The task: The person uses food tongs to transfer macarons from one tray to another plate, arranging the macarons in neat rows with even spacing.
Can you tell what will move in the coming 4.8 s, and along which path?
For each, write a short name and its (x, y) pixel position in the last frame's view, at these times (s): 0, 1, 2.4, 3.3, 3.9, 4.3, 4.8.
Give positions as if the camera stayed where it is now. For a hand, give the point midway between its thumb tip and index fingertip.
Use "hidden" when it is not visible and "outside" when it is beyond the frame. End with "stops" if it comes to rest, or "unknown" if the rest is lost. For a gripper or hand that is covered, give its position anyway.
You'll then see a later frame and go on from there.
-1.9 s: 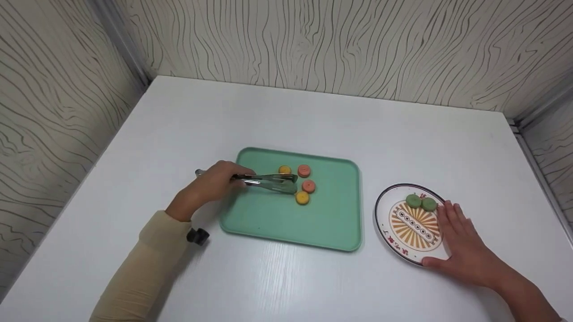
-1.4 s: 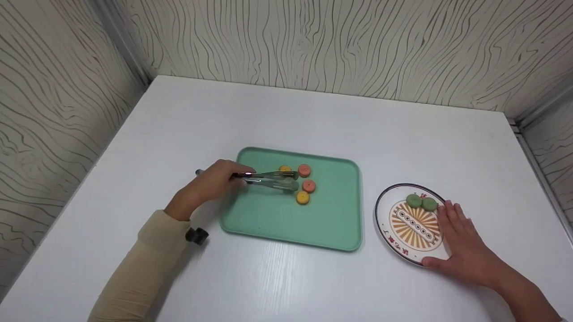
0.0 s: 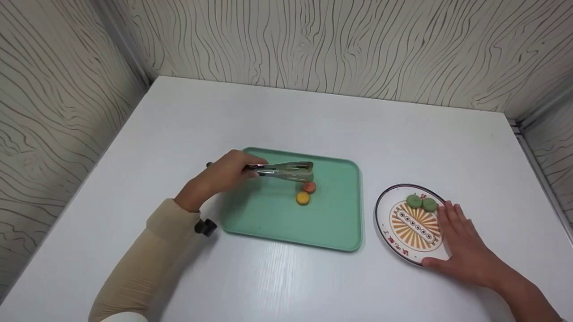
metal food tongs: (265, 170) (286, 170) (311, 172) (328, 173) (343, 177) (352, 180) (360, 183)
green macaron: (302, 173) (323, 175) (348, 177) (364, 179) (380, 183) (388, 186) (397, 189)
left hand: (272, 181) (291, 180) (316, 181) (332, 182) (348, 186) (354, 191) (362, 192)

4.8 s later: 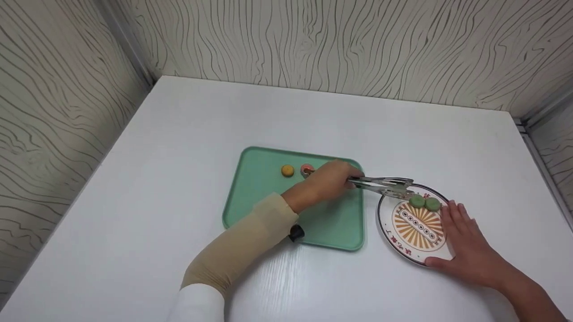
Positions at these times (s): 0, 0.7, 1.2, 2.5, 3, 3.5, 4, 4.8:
metal food tongs: (363, 182) (370, 187) (371, 188) (370, 184) (370, 182) (369, 179) (368, 177) (352, 175)

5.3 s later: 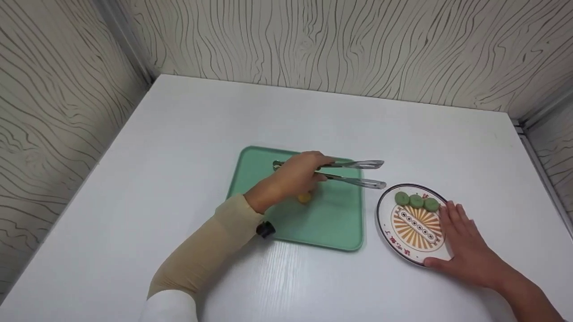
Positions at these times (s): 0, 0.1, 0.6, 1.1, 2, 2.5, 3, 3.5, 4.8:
metal food tongs: (334, 171) (332, 171) (323, 172) (305, 170) (270, 165) (260, 164) stops
left hand: (339, 181) (337, 181) (328, 184) (310, 182) (278, 174) (266, 171) stops

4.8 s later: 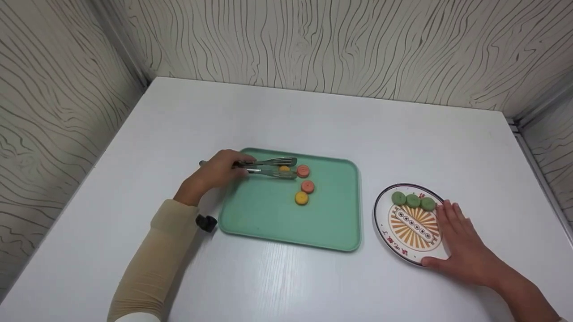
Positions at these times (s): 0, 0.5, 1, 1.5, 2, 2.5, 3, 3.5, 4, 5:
metal food tongs: (252, 167) (253, 167) (254, 166) (256, 164) (262, 162) (275, 163) (291, 164) (307, 167) (328, 173) (358, 188)
yellow macaron: (284, 170) (285, 170) (285, 168) (288, 166) (295, 166) (308, 166) (325, 169) (341, 172) (361, 180) (392, 195)
left hand: (259, 174) (259, 175) (260, 173) (262, 172) (268, 171) (281, 170) (297, 173) (313, 177) (331, 183) (360, 196)

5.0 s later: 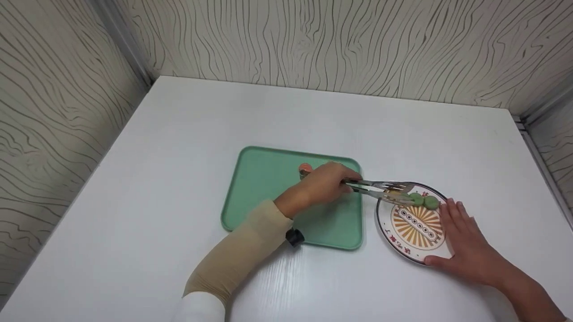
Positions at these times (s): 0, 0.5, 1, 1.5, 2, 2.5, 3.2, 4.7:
metal food tongs: (361, 186) (373, 196) (380, 200) (383, 202) (384, 202) (384, 203) (376, 200) (374, 201)
yellow macaron: (395, 193) (405, 204) (413, 210) (416, 212) stops
left hand: (363, 195) (376, 204) (383, 207) (387, 208) (387, 209) (388, 211) (375, 209) (373, 211)

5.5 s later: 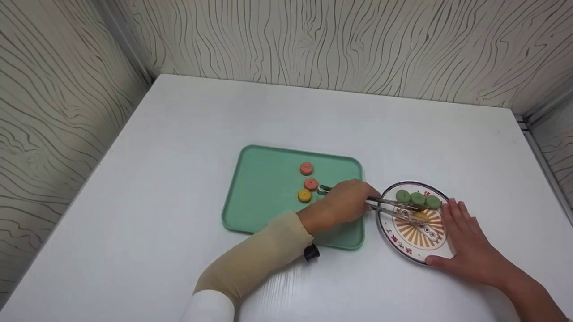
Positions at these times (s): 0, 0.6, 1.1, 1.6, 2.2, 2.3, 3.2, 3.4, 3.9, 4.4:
metal food tongs: (379, 203) (388, 206) (392, 208) (392, 208) (391, 203) (391, 203) (381, 200) (378, 199) (365, 193) (347, 188)
yellow macaron: (421, 216) (431, 217) stops
left hand: (381, 211) (391, 214) (394, 214) (394, 215) (396, 212) (396, 212) (385, 209) (381, 207) (367, 203) (351, 200)

